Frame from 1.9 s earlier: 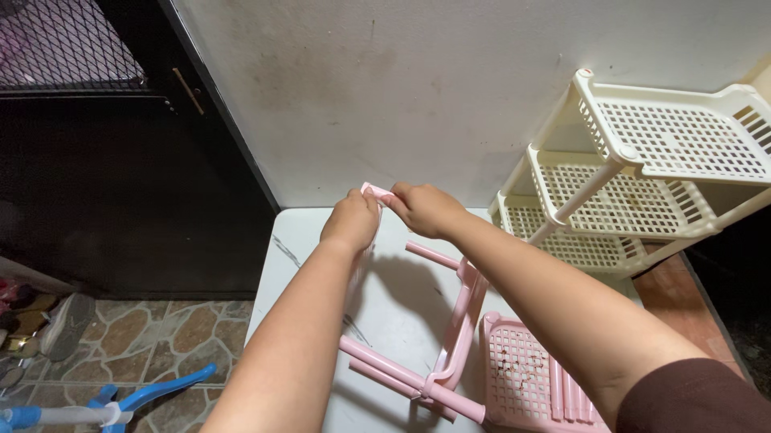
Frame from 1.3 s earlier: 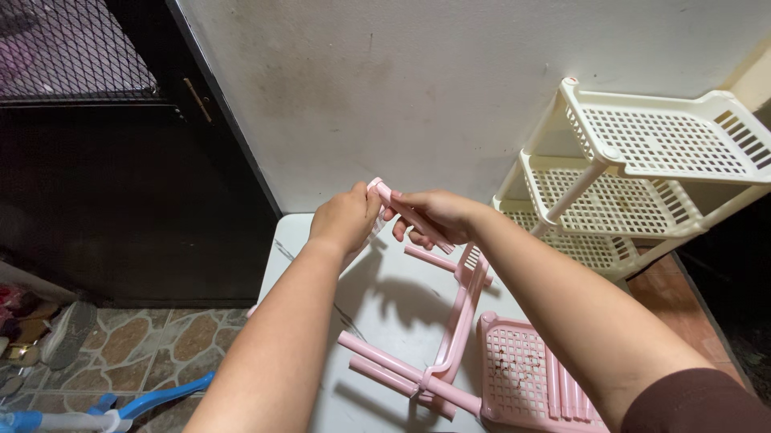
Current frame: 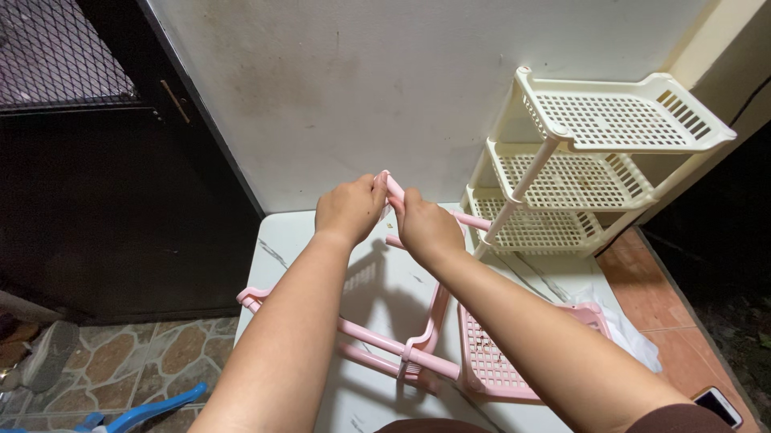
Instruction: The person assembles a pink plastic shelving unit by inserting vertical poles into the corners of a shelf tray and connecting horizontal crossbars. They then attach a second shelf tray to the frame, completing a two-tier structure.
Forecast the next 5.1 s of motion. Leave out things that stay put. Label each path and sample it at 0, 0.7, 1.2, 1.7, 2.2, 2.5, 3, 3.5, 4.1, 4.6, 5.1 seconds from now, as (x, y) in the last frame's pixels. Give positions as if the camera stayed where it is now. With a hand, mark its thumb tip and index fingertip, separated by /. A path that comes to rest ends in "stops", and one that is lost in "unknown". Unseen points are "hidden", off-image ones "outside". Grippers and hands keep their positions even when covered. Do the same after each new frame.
left hand: (382, 176)/(373, 198) (384, 178)/(374, 198) (383, 181)/(374, 204) (382, 183)/(370, 205) (384, 196)/(376, 198) (378, 203)/(370, 201) (368, 176)/(361, 198) (368, 176)/(361, 199) (366, 174)/(367, 205) (365, 177)/(365, 211) (370, 180)/(356, 212)
right hand: (395, 202)/(410, 210) (411, 192)/(400, 217) (401, 203)/(405, 223) (396, 209)/(411, 221) (356, 190)/(372, 159) (359, 191)/(373, 164) (380, 188)/(384, 175) (385, 192)/(392, 202) (384, 198)/(396, 201) (384, 205)/(399, 202) (393, 192)/(382, 221)

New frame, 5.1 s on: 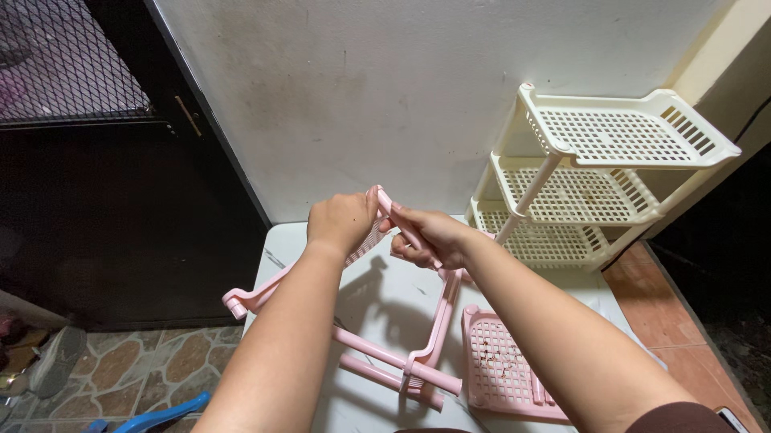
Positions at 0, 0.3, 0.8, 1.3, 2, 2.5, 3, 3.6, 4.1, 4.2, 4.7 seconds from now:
pink perforated shelf tray: (341, 260) (344, 265) (343, 267) (337, 267) (337, 267) (336, 273) (328, 268) (328, 265) (328, 270) (328, 267) (336, 266)
pink plastic pole: (410, 232) (404, 224) (400, 225) (400, 226) (396, 229) (395, 230) (387, 232) (388, 230) (391, 228) stops
left hand: (374, 191)/(360, 222) (371, 189)/(362, 220) (369, 194)/(364, 221) (370, 195)/(358, 223) (362, 196)/(356, 224) (358, 201)/(354, 228) (349, 199)/(340, 229) (351, 193)/(347, 221) (354, 194)/(350, 223) (356, 196)/(352, 226) (362, 194)/(355, 223)
right hand: (396, 203)/(385, 231) (391, 206)/(392, 230) (386, 215)/(401, 230) (383, 220)/(401, 233) (387, 216)/(392, 242) (382, 232)/(401, 239) (377, 222)/(382, 247) (375, 218)/(383, 242) (382, 232)/(399, 234) (374, 235)/(396, 244) (381, 212)/(381, 231)

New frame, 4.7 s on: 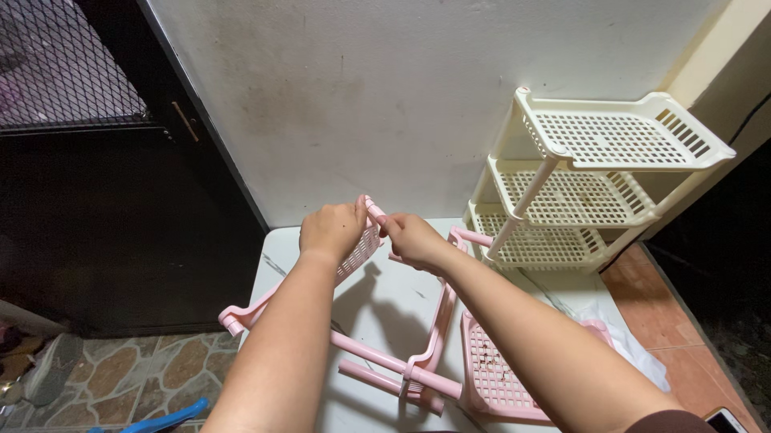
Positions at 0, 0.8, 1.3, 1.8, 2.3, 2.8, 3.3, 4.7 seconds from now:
pink perforated shelf tray: (335, 271) (331, 275) (356, 272) (381, 288) (365, 305) (376, 315) (355, 307) (355, 307)
pink plastic pole: (395, 233) (415, 227) (440, 235) (478, 263) (484, 275) (477, 272) (489, 270) (535, 363)
left hand: (361, 198)/(354, 227) (351, 199)/(347, 227) (387, 196)/(381, 222) (415, 219)/(400, 245) (410, 239)/(396, 265) (417, 229)/(405, 251) (450, 205)/(460, 223) (510, 305)/(514, 327)
right hand: (380, 216)/(380, 235) (397, 225)/(409, 222) (424, 225)/(428, 227) (469, 238)/(463, 247) (478, 252)/(469, 255) (471, 251)/(462, 254) (493, 238)/(476, 248) (525, 347)/(530, 335)

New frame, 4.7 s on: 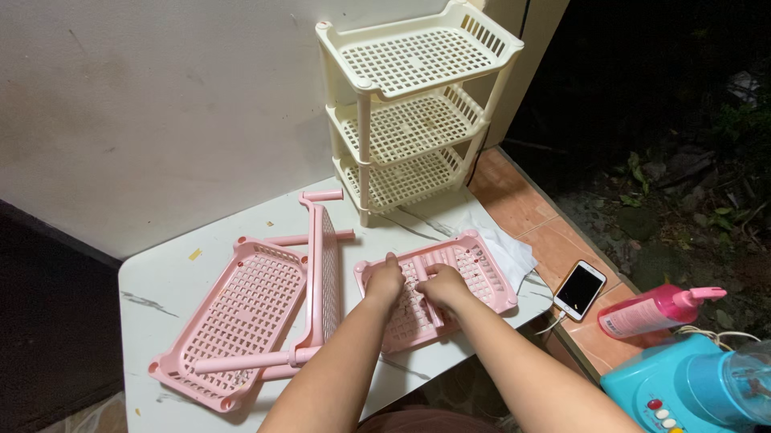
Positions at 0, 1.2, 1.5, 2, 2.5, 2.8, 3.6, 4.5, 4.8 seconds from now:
pink plastic pole: (428, 298) (407, 299) (417, 303) hidden hidden hidden hidden hidden hidden
left hand: (390, 255)/(403, 273) (380, 244)/(380, 264) (371, 227)/(378, 247) (275, 187)/(298, 206) (179, 260)/(193, 279) (172, 285)/(179, 303) (197, 314)/(192, 323) (195, 324)/(197, 321) (189, 301)/(185, 311)
right hand: (417, 287)/(421, 273) (407, 268)/(415, 260) (390, 240)/(396, 235) (312, 205)/(318, 201) (205, 250)/(216, 241) (184, 269)/(196, 259) (246, 261)/(260, 253) (268, 263)/(275, 245) (253, 254)/(268, 244)

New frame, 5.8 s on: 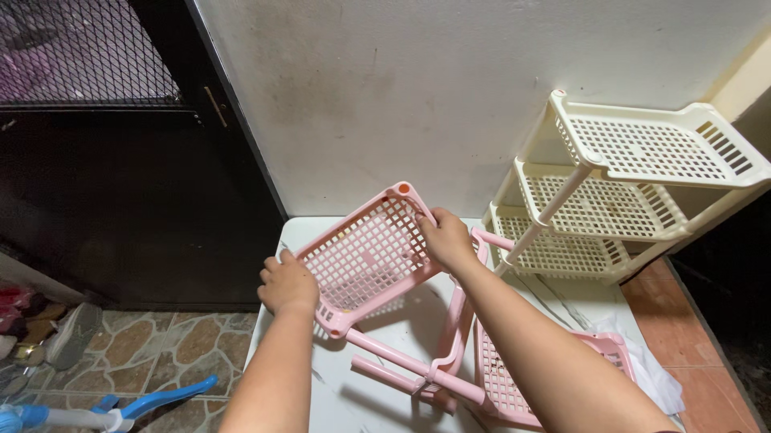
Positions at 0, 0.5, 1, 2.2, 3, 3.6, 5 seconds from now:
pink perforated shelf tray: (365, 257) (366, 232) (367, 221) (359, 237) (399, 254) (405, 259) (422, 236)
left hand: (301, 263)/(285, 256) (303, 278)/(292, 273) (313, 276)/(300, 277) (315, 214)/(310, 207) (357, 218)/(347, 205) (344, 241)/(344, 228) (357, 243)/(344, 235)
right hand: (420, 218)/(423, 219) (436, 206)/(432, 211) (439, 201)/(434, 208) (403, 231)/(424, 212) (393, 212)/(383, 202) (400, 218)/(391, 206) (484, 185)/(483, 174)

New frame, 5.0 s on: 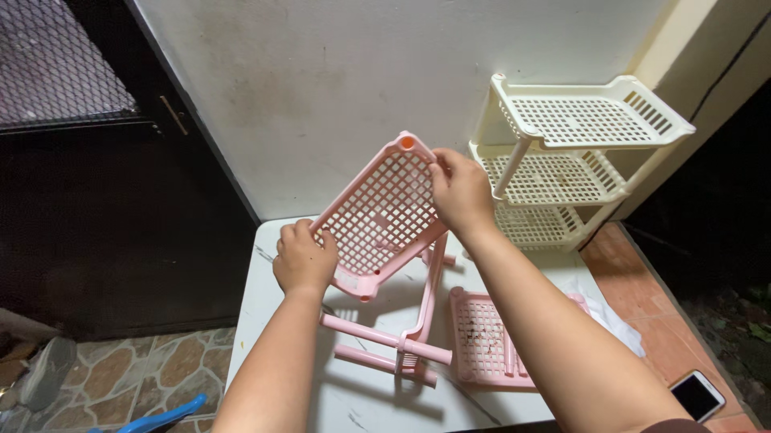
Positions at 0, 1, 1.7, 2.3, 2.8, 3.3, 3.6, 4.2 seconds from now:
pink perforated shelf tray: (382, 216) (489, 227) (563, 282) (545, 321) (537, 330) (535, 330) (529, 334) (529, 334)
left hand: (325, 234)/(311, 228) (413, 194)/(399, 161) (503, 239)/(489, 206) (498, 286)/(475, 248) (492, 299)/(469, 258) (495, 297)/(479, 257) (513, 282)/(495, 257) (479, 222)/(463, 207)
right hand: (433, 164)/(431, 154) (581, 210)/(582, 207) (650, 275)/(649, 280) (625, 313)/(622, 316) (609, 318)/(607, 323) (599, 307)/(610, 304) (579, 279)/(590, 276) (494, 216)/(496, 212)

